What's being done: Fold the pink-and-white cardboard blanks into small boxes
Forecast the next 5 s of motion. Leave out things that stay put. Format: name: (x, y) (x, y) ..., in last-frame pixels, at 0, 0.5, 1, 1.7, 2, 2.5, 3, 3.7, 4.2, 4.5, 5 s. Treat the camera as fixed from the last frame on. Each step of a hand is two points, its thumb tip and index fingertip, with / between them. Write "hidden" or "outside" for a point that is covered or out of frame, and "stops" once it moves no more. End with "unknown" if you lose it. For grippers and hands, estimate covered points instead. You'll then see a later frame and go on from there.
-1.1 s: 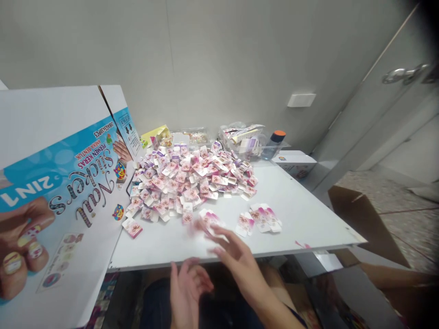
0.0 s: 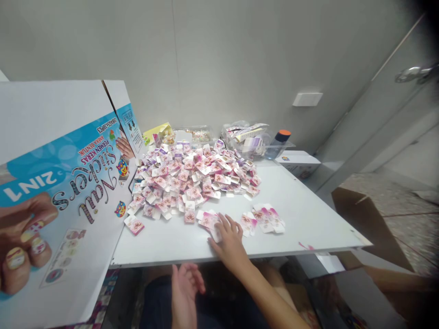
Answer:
pink-and-white cardboard box blank: (211, 222) (213, 221) (205, 273) (207, 290) (212, 310) (212, 309) hidden hidden hidden hidden hidden
pink-and-white cardboard box blank: hidden hidden hidden hidden hidden hidden hidden (212, 222) (209, 249) (208, 275) (210, 273)
left hand: (176, 263)/(196, 269) (187, 263)/(199, 270) (201, 269)/(207, 261) (205, 275)/(214, 286) (187, 267)/(214, 268) (192, 267)/(219, 270) (175, 263)/(197, 262) (183, 263)/(199, 267) (199, 266)/(201, 257) (210, 275)/(211, 260) (197, 264)/(216, 260)
right hand: (214, 236)/(215, 229) (222, 233)/(216, 231) (214, 312)/(203, 298) (212, 307)/(207, 276) (215, 295)/(208, 287) (210, 293)/(212, 298) (213, 232)/(214, 221) (216, 230)/(217, 228) (215, 259)/(215, 249) (216, 291)/(219, 287) (225, 287)/(224, 276)

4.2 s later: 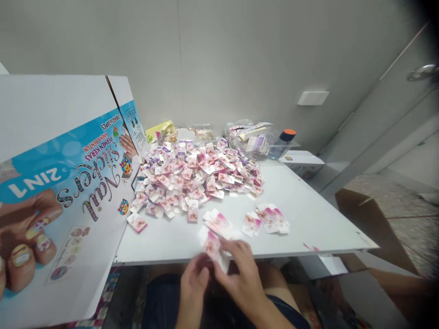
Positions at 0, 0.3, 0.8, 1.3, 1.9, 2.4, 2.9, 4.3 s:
pink-and-white cardboard box blank: (213, 249) (214, 274) (216, 272) (209, 284) (213, 294) (220, 307) (217, 300) hidden
left hand: (204, 265)/(206, 256) (216, 274)/(216, 259) (203, 263)/(222, 259) (207, 269)/(217, 280) (209, 279)/(211, 283) (198, 267)/(223, 272) (205, 263)/(222, 275) (191, 259)/(201, 260)
right hand: (220, 258)/(220, 248) (222, 291)/(225, 287) (230, 287)/(230, 276) (220, 300)/(215, 274) (217, 298)/(210, 288) (219, 284)/(214, 287) (217, 287)/(214, 289) (223, 233)/(224, 224)

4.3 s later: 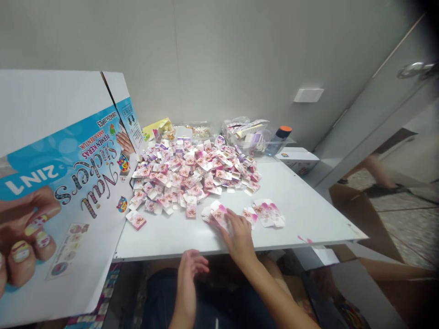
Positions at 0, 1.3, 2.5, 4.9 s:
pink-and-white cardboard box blank: (219, 216) (218, 273) (220, 275) (244, 215)
left hand: (190, 253)/(200, 254) (202, 254)/(233, 256) (212, 258)/(221, 260) (225, 255)/(218, 245)
right hand: (220, 227)/(222, 219) (226, 293)/(215, 269) (228, 276)/(225, 265) (249, 216)/(252, 214)

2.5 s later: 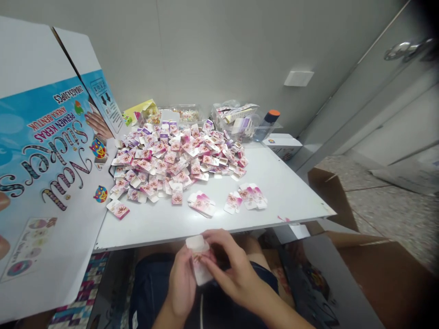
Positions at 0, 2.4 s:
pink-and-white cardboard box blank: (200, 260) (228, 200)
left hand: (193, 244)/(202, 245) (210, 237)/(203, 229)
right hand: (208, 260)/(205, 250) (232, 201)/(236, 198)

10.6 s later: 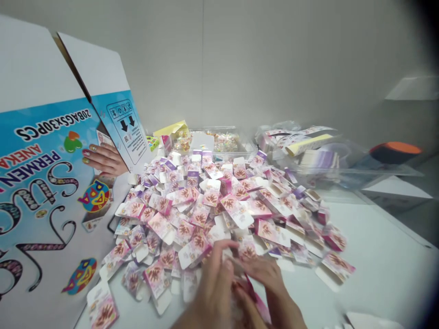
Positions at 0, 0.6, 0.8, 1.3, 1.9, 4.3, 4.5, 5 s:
pink-and-white cardboard box blank: (237, 278) (243, 289) (243, 296) (246, 293) (241, 281) (222, 314) stops
left hand: (228, 257)/(236, 249) (225, 282)/(242, 249) (218, 269)/(241, 249) (227, 295)/(247, 253) (210, 297)/(220, 244) outside outside/(227, 328) outside
right hand: (247, 287)/(239, 272) (251, 287)/(245, 281) (249, 298)/(239, 292) (252, 305)/(233, 288) (257, 275)/(254, 258) unknown

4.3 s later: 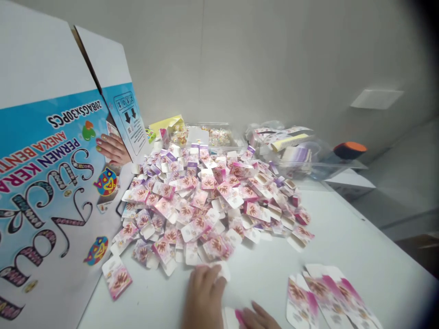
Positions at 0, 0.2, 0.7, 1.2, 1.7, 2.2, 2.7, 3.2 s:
stack of flat pink-and-white blanks: hidden hidden hidden (271, 322) (261, 313) (253, 315) outside (354, 288)
left hand: (214, 286)/(225, 283) (210, 288)/(222, 281) outside/(265, 318) outside outside outside outside/(206, 317) outside

